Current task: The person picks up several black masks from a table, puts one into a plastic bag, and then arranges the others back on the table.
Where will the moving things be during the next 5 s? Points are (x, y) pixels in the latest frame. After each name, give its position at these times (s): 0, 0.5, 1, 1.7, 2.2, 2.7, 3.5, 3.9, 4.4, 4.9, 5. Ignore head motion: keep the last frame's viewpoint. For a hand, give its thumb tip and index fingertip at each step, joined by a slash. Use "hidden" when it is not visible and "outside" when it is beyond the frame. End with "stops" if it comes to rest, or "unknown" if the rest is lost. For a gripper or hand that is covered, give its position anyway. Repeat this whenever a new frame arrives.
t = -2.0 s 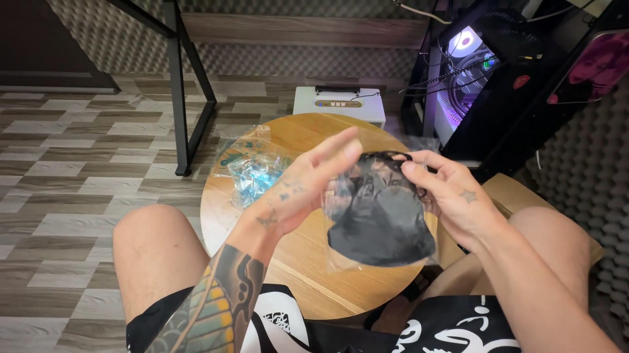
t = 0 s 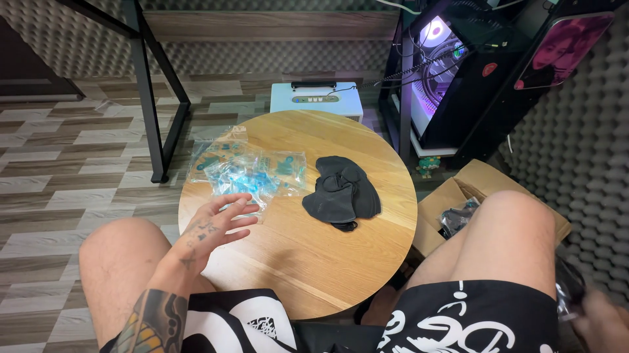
black face mask: (331, 205) (331, 205) (331, 205) (331, 205) (331, 205) (332, 204) (330, 237) (308, 213) (268, 199) (270, 203) (273, 202)
left hand: (245, 196)/(252, 198) (244, 199)/(248, 199) (247, 203)/(252, 203) (259, 212)/(262, 212) (266, 209)/(264, 206) (279, 236)/(279, 231) (323, 228)/(320, 201) (309, 205)/(305, 201) (262, 192)/(260, 193) (265, 195)/(263, 197) (267, 195)/(263, 196)

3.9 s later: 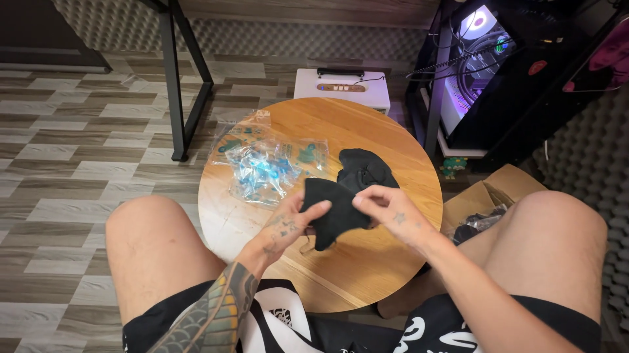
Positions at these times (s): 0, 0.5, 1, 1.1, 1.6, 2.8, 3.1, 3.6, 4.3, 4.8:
black face mask: (332, 210) (290, 191) (292, 195) (295, 194) (298, 197) (309, 193) (308, 193) hidden hidden hidden
black face mask: hidden (349, 198) (350, 195) (352, 195) (361, 196) (350, 207) (350, 201) (335, 202) (311, 195) (308, 195)
left hand: (334, 202)/(329, 197) (285, 183)/(282, 184) (288, 186)/(284, 188) (290, 187)/(285, 187) (293, 188)/(279, 183) (311, 178)/(323, 188) (315, 179)/(329, 194) (327, 200)/(326, 196) (312, 193)/(312, 198) (306, 193)/(308, 197)
right hand: (355, 202)/(353, 200) (355, 206)/(380, 206) (372, 203)/(378, 200) (379, 202)/(382, 197) (392, 194)/(393, 186) (362, 192)/(359, 186) (355, 183)/(353, 179) (357, 184)/(358, 179) (386, 209)/(388, 210) (382, 204)/(390, 200)

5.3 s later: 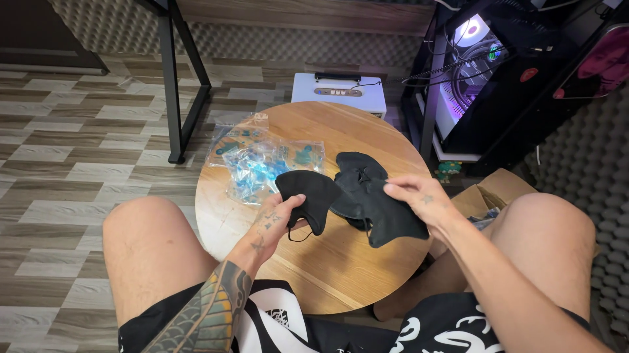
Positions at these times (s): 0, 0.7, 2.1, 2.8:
black face mask: (392, 216) (333, 207) (301, 194) (301, 196)
black face mask: hidden hidden (352, 193) (366, 180)
left hand: (308, 194)/(311, 198) (320, 183)/(336, 196) (297, 188)/(297, 192) (302, 189)/(302, 193)
right hand: (384, 188)/(387, 178) (331, 185)/(330, 175) (362, 212)/(369, 212) (386, 198)/(389, 194)

